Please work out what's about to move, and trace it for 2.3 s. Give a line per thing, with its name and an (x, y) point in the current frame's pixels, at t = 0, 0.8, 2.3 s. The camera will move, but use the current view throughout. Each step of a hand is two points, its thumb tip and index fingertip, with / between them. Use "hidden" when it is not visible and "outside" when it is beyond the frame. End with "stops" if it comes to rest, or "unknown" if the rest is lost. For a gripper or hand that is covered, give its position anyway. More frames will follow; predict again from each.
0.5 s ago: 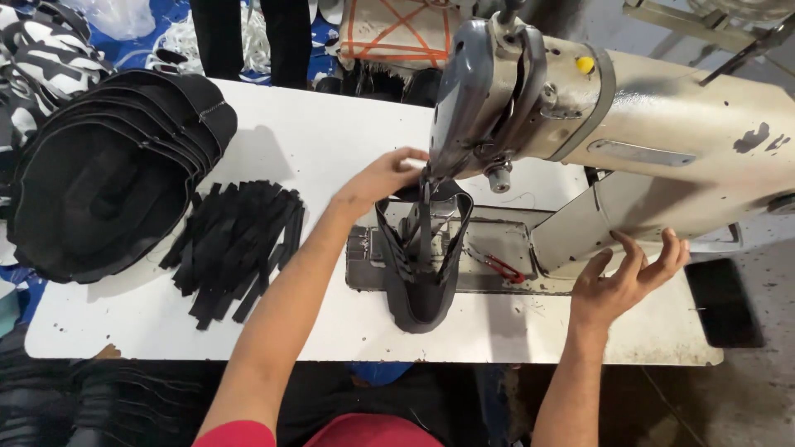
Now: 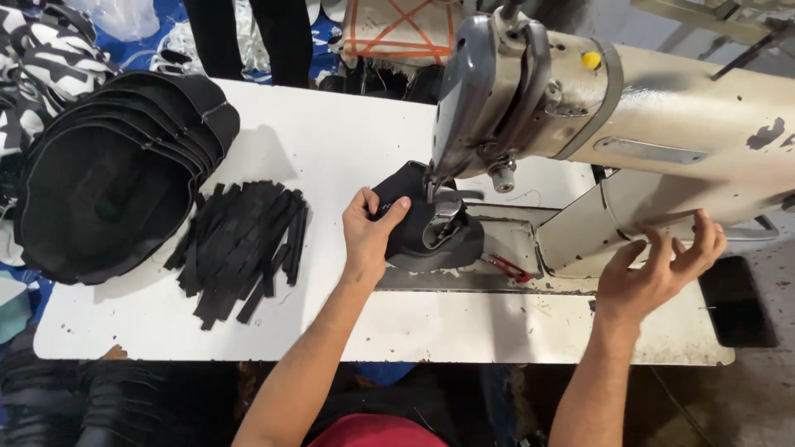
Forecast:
black fabric shoe upper with strap: (422, 221) (426, 228) (442, 180)
left hand: (406, 200)/(373, 213) (379, 228)/(387, 220) (420, 208)/(421, 184)
right hand: (643, 247)/(637, 235) (621, 248)/(621, 234) (465, 279)/(474, 257)

